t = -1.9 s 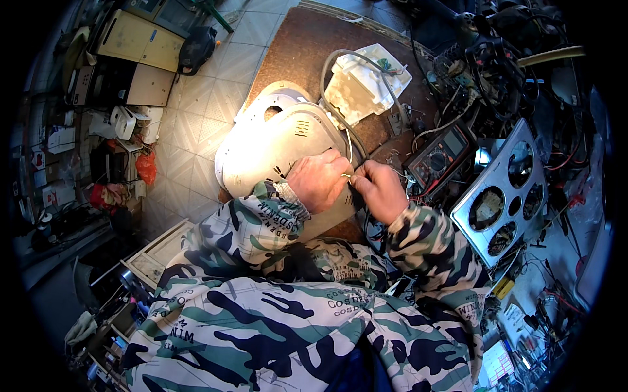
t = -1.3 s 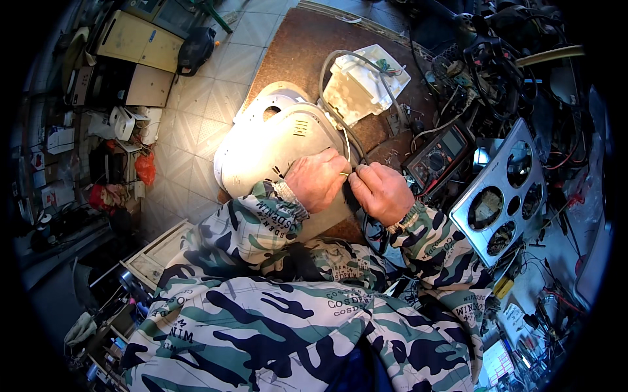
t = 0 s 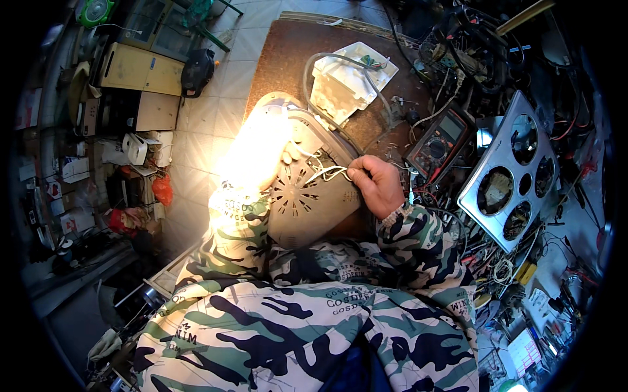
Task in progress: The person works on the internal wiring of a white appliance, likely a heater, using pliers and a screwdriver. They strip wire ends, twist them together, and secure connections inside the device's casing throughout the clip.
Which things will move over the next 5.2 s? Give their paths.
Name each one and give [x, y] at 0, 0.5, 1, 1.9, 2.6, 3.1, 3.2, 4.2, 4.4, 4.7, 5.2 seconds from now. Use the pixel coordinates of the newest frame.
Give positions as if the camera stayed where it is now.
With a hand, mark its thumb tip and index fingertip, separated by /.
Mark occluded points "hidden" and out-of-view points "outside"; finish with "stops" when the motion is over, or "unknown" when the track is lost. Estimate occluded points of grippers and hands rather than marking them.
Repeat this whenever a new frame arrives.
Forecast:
left hand: [292, 133]/[294, 133] [271, 157]/[272, 150] [316, 178]/[318, 166] [307, 177]/[306, 167] [283, 163]/[286, 154] [281, 159]/[283, 150] [281, 158]/[283, 149] [314, 196]/[309, 178] [318, 198]/[312, 178] [316, 194]/[310, 172] [292, 174]/[299, 166]
right hand: [351, 172]/[351, 170] [351, 160]/[350, 162] [360, 154]/[355, 155] [354, 181]/[354, 175] [351, 189]/[354, 182] [350, 190]/[352, 182] [350, 190]/[353, 179] [347, 179]/[345, 157] [353, 175]/[352, 155] [353, 171]/[354, 161] [352, 175]/[354, 171]

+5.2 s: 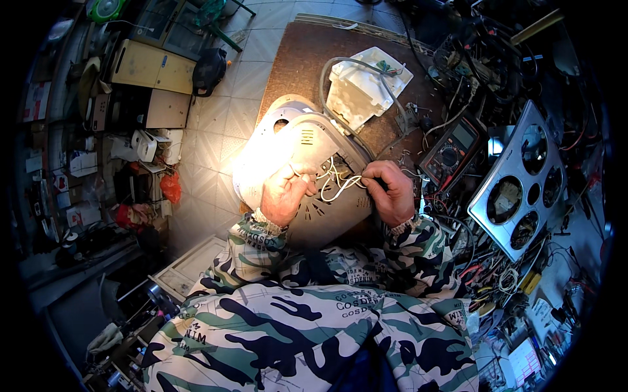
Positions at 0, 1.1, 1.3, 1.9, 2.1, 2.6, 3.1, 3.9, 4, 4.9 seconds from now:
black power cord: hidden hidden hidden hidden hidden hidden hidden [375, 163] [378, 165] [395, 170]
left hand: [305, 178]/[312, 170] [292, 168]/[298, 162] [290, 162]/[293, 155] [285, 160]/[287, 153] [284, 161]/[286, 154] [280, 162]/[280, 154] [286, 161]/[286, 155] [295, 164]/[304, 157] [296, 163]/[303, 156] [297, 148]/[304, 139]
right hand: [365, 181]/[367, 176] [364, 183]/[364, 178] [363, 183]/[363, 178] [361, 184]/[361, 179] [360, 184]/[360, 180] [360, 183]/[360, 179] [360, 183]/[360, 177] [379, 164]/[378, 159] [385, 165]/[384, 160] [405, 182]/[402, 176]

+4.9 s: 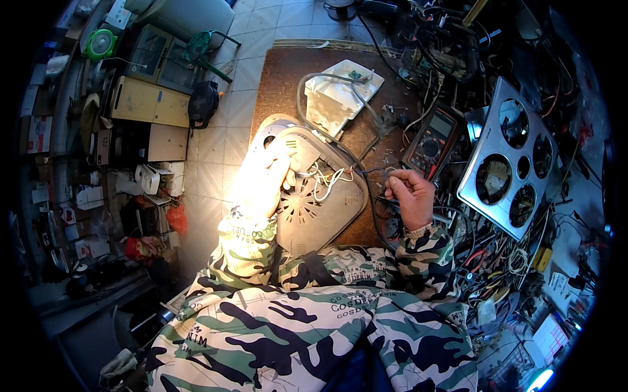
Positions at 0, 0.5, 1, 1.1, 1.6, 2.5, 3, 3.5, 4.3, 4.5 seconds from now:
black power cord: [379, 170] [379, 167] [379, 171] [379, 171] [380, 172] [376, 174] [368, 173] [372, 175] [358, 172] [358, 171]
right hand: [390, 179]/[387, 174] [393, 170]/[393, 164] [398, 172]/[398, 168] [398, 173]/[398, 169] [399, 173]/[398, 170] [394, 174]/[401, 160] [369, 179]/[368, 169] [376, 176]/[377, 172] [349, 174]/[353, 170] [350, 171]/[354, 170]

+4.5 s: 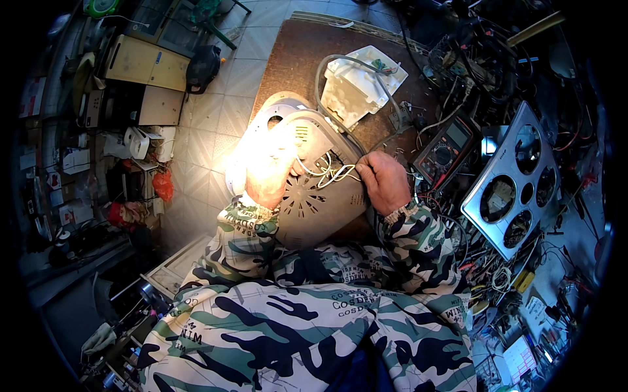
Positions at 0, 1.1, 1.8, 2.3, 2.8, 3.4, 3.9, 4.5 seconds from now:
black power cord: [368, 167] [375, 178] [375, 178] [375, 178] [371, 176] [371, 174] [370, 174] [375, 179]
left hand: [292, 148]/[299, 142] [280, 139]/[291, 140] [282, 143]/[288, 145] [278, 145]/[286, 148] [281, 148]/[289, 151] [280, 136]/[277, 122] [274, 138]/[274, 125] [274, 138]/[274, 125]
right hand: [360, 166]/[364, 165] [346, 202]/[351, 185] [336, 207]/[336, 204] [336, 208]/[335, 201] [361, 183]/[363, 173] [357, 169]/[358, 166] [359, 170]/[358, 165] [365, 180]/[364, 174]

